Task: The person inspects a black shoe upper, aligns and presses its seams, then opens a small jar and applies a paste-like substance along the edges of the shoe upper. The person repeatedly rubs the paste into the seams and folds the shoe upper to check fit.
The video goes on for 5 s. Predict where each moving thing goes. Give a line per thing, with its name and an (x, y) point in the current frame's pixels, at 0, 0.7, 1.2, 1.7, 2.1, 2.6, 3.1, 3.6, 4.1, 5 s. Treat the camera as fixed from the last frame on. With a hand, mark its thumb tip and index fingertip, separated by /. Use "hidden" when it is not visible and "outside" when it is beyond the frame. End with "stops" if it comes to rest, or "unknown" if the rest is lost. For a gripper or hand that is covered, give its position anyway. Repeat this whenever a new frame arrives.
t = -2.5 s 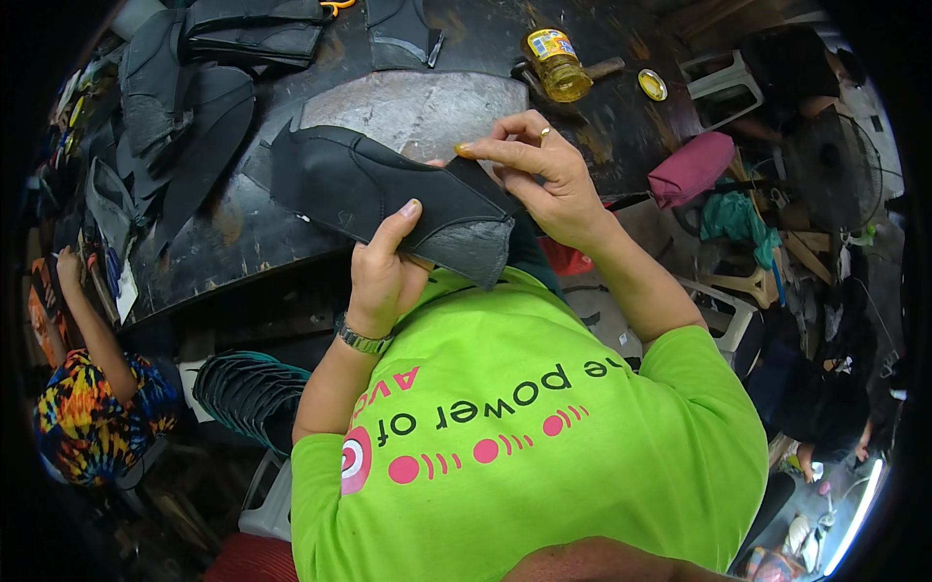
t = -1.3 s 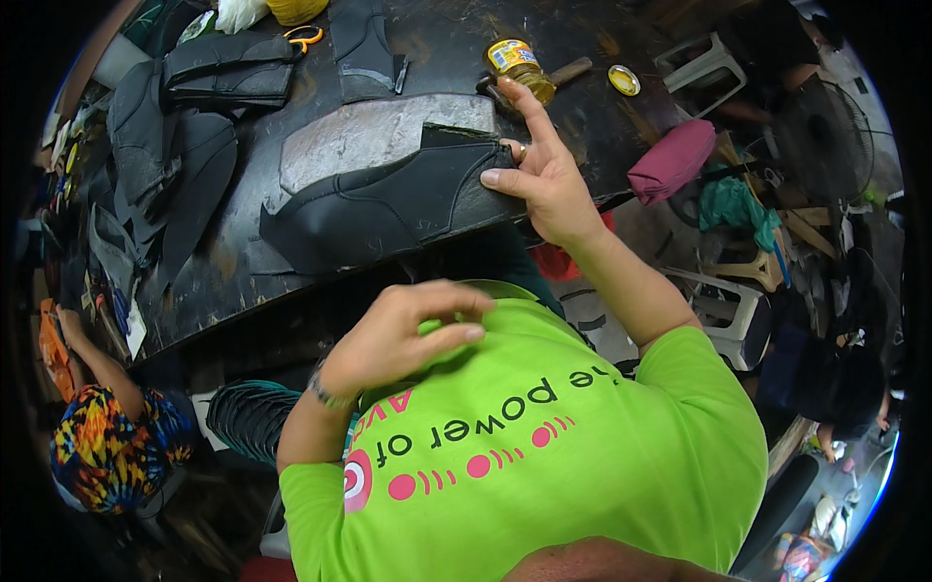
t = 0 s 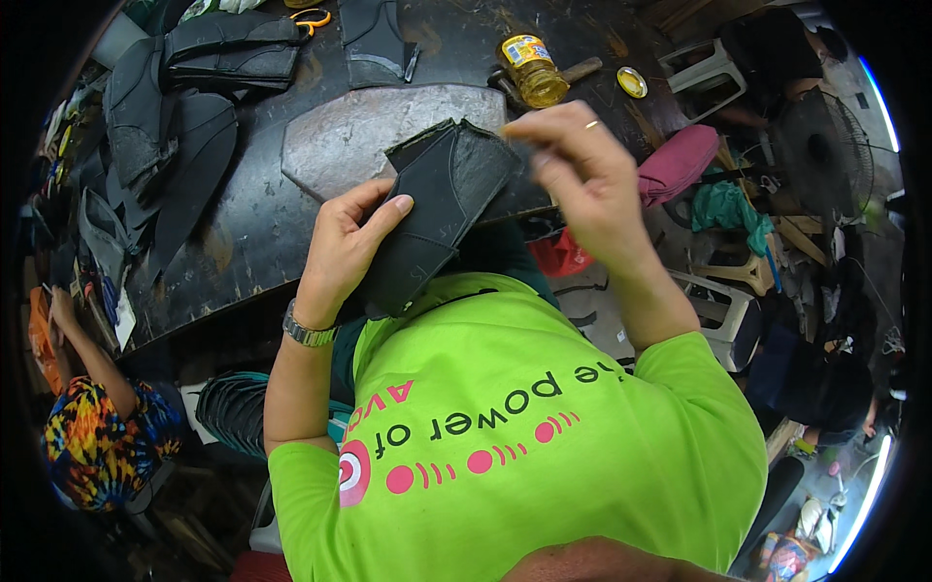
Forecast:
black shoe upper: (434, 207) (419, 226) (417, 222) (417, 217) (330, 177) (362, 207) (374, 202) (373, 188) (370, 189) (382, 192)
left hand: (406, 200)/(411, 198) (397, 209)/(408, 190) (390, 203)/(406, 187) (384, 199)/(402, 189) (295, 157)/(305, 142) (409, 244)/(401, 219) (402, 220)/(400, 243) (376, 197)/(404, 196) (380, 193)/(408, 182) (366, 182)/(398, 175)
right hand: (540, 161)/(516, 134) (480, 181)/(452, 150) (483, 194)/(447, 173) (481, 223)/(450, 219) (459, 237)/(461, 162) (445, 201)/(424, 143) (542, 121)/(539, 98) (541, 167)/(517, 142) (469, 196)/(436, 166) (485, 220)/(458, 236)

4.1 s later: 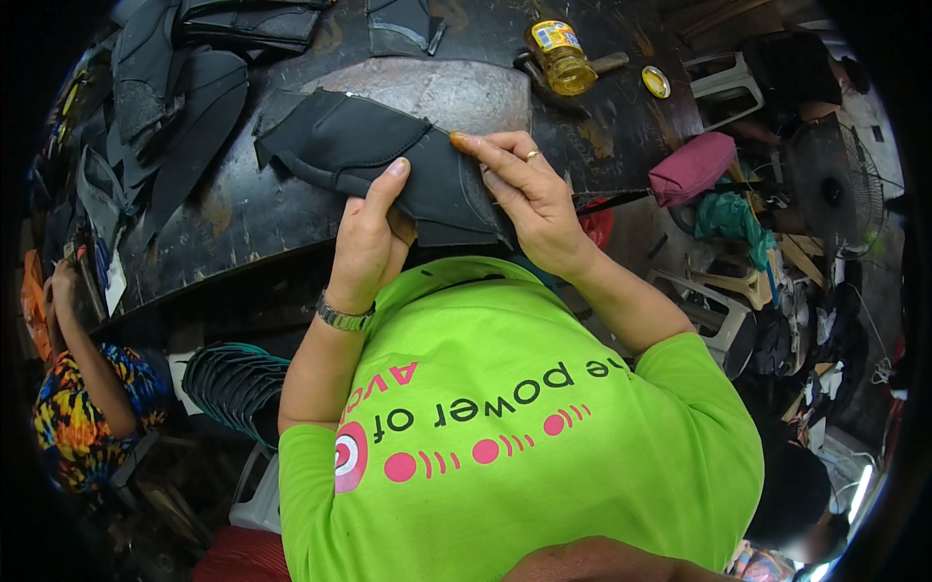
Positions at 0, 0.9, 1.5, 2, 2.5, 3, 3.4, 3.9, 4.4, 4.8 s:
black shoe upper: (386, 160) (393, 162) (345, 138) (402, 149) (373, 155) (385, 157) (395, 156) (390, 154) (374, 151) (324, 122)
left hand: (396, 165)/(426, 156) (382, 152)/(416, 148) (342, 129)/(372, 113) (427, 264)/(425, 205) (370, 160)/(371, 142) (375, 158)/(380, 138) (385, 161)/(390, 136) (375, 154)/(383, 125) (355, 146)/(366, 122) (302, 98)/(314, 80)
right hand: (490, 177)/(459, 143) (504, 204)/(477, 218) (508, 215)/(529, 161) (498, 156)/(539, 80) (567, 130)/(566, 90) (577, 126)/(574, 100) (519, 139)/(495, 108) (508, 149)/(486, 113) (491, 171)/(453, 156) (439, 206)/(448, 110)

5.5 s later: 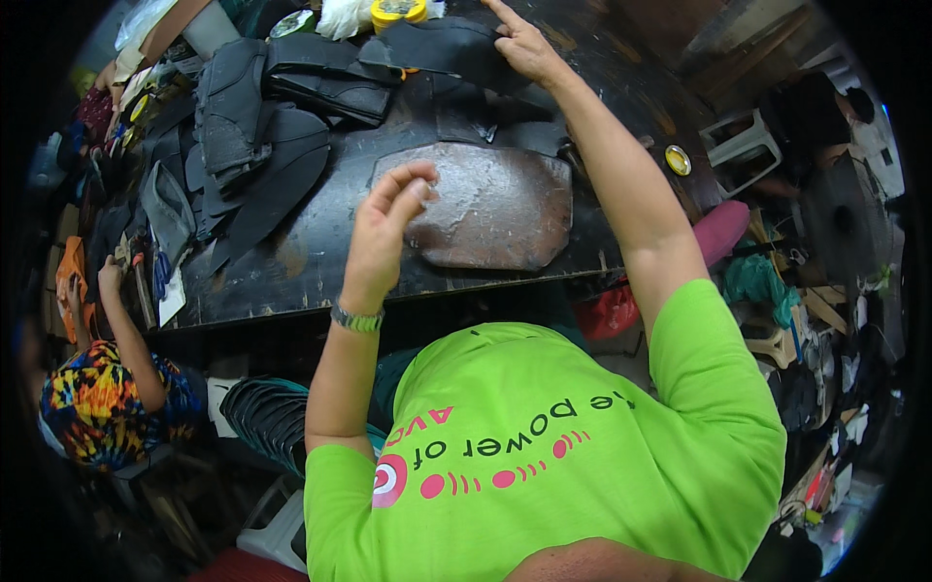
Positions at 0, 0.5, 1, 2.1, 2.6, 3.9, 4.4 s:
black shoe upper: (444, 51) (447, 55) (481, 65) stops
black shoe upper: (232, 111) (232, 111) (234, 94) (461, 234) (479, 238) (466, 238) (463, 243)
left hand: (417, 185)/(426, 166) (269, 122)/(250, 110) (250, 111)/(204, 92) (465, 239)/(479, 230) (496, 251)/(508, 232) (484, 240)/(501, 228) (465, 245)/(486, 229)
right hand: (501, 49)/(486, 2) (485, 60)/(486, 3) (542, 273)/(523, 214) (604, 201)/(606, 177) (578, 240)/(551, 212) (564, 247)/(572, 190) (571, 225)/(537, 221)

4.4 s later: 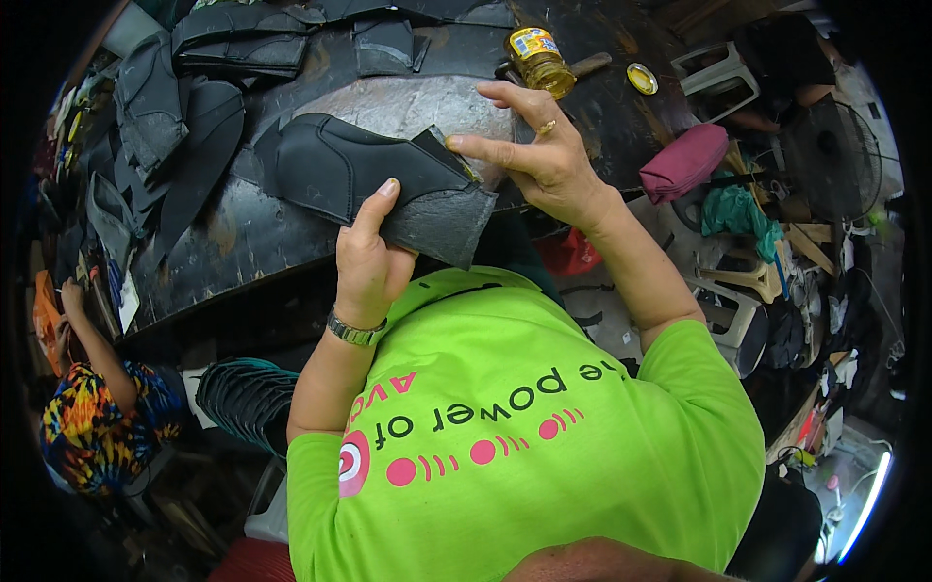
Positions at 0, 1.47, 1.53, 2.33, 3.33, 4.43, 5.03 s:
black shoe upper: (382, 182) (440, 195) (440, 196) (426, 205) (420, 207) (396, 177) (378, 174)
left hand: (382, 184)/(406, 163) (400, 179)/(400, 181) (403, 181)/(405, 181) (400, 189)/(405, 182) (390, 183)/(405, 173) (355, 161)/(371, 165) (337, 156)/(357, 155)
right hand: (505, 147)/(457, 144) (547, 125)/(548, 91) (543, 122)/(546, 90) (502, 153)/(461, 125) (485, 177)/(447, 164) (491, 209)/(462, 214) (458, 230)/(428, 199)

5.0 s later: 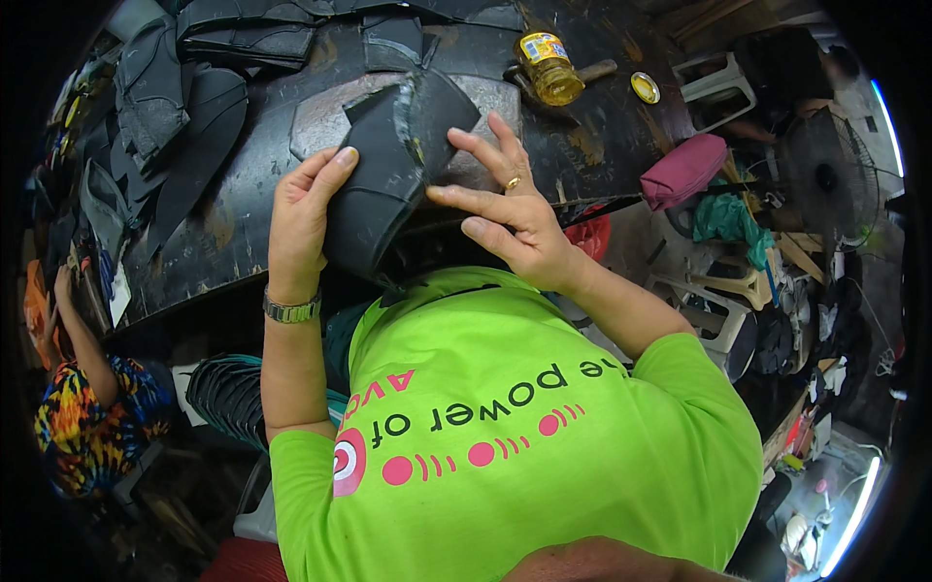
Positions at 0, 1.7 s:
left hand: (346, 151)/(365, 151) (407, 177)/(400, 229)
right hand: (466, 231)/(438, 199) (564, 151)/(553, 119)

